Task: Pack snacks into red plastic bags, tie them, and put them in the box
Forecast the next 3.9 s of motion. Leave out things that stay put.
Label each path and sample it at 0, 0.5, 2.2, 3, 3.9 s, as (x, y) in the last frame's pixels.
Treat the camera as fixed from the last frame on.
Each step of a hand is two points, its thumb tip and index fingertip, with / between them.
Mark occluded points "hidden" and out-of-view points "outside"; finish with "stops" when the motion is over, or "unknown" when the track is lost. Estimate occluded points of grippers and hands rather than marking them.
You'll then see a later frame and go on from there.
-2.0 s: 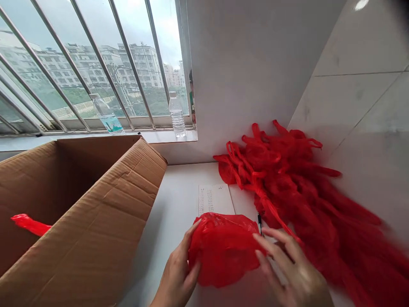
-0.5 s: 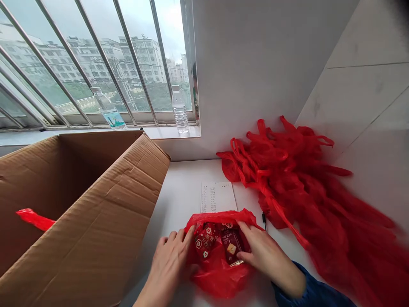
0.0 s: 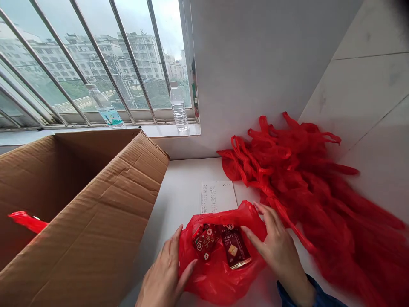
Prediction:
red plastic bag of snacks: (220, 253) (223, 262) (222, 263) (214, 254) (217, 263)
left hand: (188, 255)/(181, 230) (166, 237)/(155, 213) (217, 245)/(220, 239) (195, 216)/(200, 215) (212, 240)/(210, 228)
right hand: (249, 224)/(256, 205) (284, 218)/(278, 222) (221, 245)/(219, 226) unknown

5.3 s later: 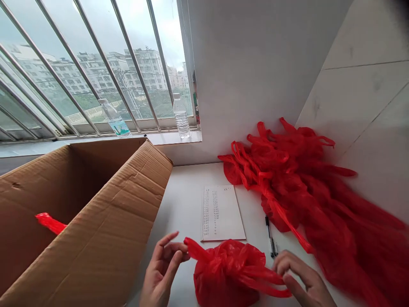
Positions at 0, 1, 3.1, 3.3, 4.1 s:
red plastic bag of snacks: (228, 273) (230, 269) (229, 285) (230, 287) (229, 281)
left hand: (179, 249)/(179, 234) (227, 281)/(228, 249) (193, 258)/(196, 260) (194, 266)/(200, 248) (227, 290)/(228, 255)
right hand: (284, 271)/(283, 285) (232, 282)/(229, 248) unknown

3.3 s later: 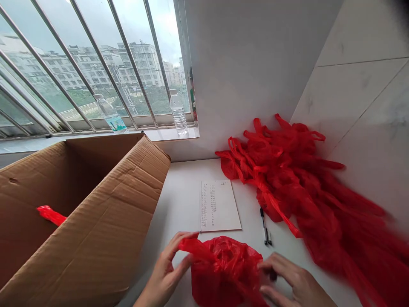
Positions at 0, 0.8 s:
left hand: (192, 253)/(198, 238) (223, 275)/(224, 243)
right hand: (262, 286)/(261, 281) (234, 273)/(220, 243)

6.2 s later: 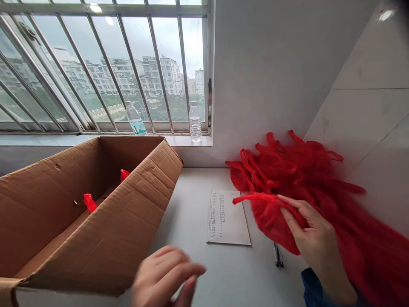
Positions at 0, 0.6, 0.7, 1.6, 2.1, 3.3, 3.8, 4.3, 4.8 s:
red plastic bag of snacks: (278, 220) (226, 241) (225, 241) (228, 256) (229, 259) (227, 260) (227, 260) (226, 256) (228, 253)
left hand: (198, 275)/(205, 273) (207, 230)/(211, 211) (210, 232)/(217, 215) (223, 261)/(235, 247) (225, 257)/(234, 252) (225, 256)/(228, 256) (224, 253)/(226, 258) (212, 236)/(214, 242) (222, 257)/(227, 235)
right hand: (286, 210)/(280, 199) (235, 239)/(230, 228) (233, 245)/(229, 230) (238, 259)/(238, 253) (237, 260)/(236, 257) (237, 258)/(235, 259) (236, 261)/(236, 263) (251, 253)/(254, 259) (237, 249)/(233, 239)

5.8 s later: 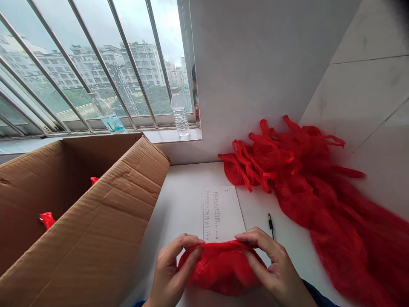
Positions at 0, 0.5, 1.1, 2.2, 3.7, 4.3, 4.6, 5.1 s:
red plastic bag of snacks: (222, 268) (224, 263) (229, 274) (236, 306) (228, 282) (227, 282) (227, 293) (224, 293)
left hand: (197, 248)/(202, 248) (184, 234)/(186, 235) (182, 249)/(178, 227) outside (215, 272)/(213, 271) (209, 289)/(213, 289) outside (197, 279)/(204, 276)
right hand: (248, 251)/(237, 245) (260, 259)/(251, 244) (266, 251)/(265, 253) outside (250, 281)/(237, 256) (245, 277)/(232, 254) (245, 276)/(233, 258) (245, 275)/(232, 255)

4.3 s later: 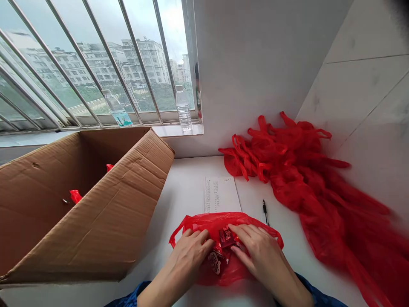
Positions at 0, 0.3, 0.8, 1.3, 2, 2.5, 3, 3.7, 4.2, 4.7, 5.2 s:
red plastic bag of snacks: (222, 249) (222, 257) (220, 257) (219, 254) (221, 250) (221, 252) (222, 252) (221, 258) stops
left hand: (208, 254)/(211, 255) (208, 269)/(206, 270) (198, 248)/(203, 246) (201, 242)/(204, 240) (204, 233)/(210, 233) (207, 247)/(206, 247) (215, 255)/(213, 254) (209, 253)/(217, 252) (223, 245)/(226, 244) (205, 239)/(207, 242) (178, 252)/(178, 242)
right hand: (238, 245)/(227, 227) (238, 246)/(229, 232) (238, 245)/(228, 229) (238, 246)/(228, 231) (237, 245)/(229, 232) (237, 246)/(228, 232) (237, 245)/(229, 232) (240, 247)/(229, 232) (240, 245)/(230, 228) (246, 238)/(236, 229) (273, 250)/(278, 258)

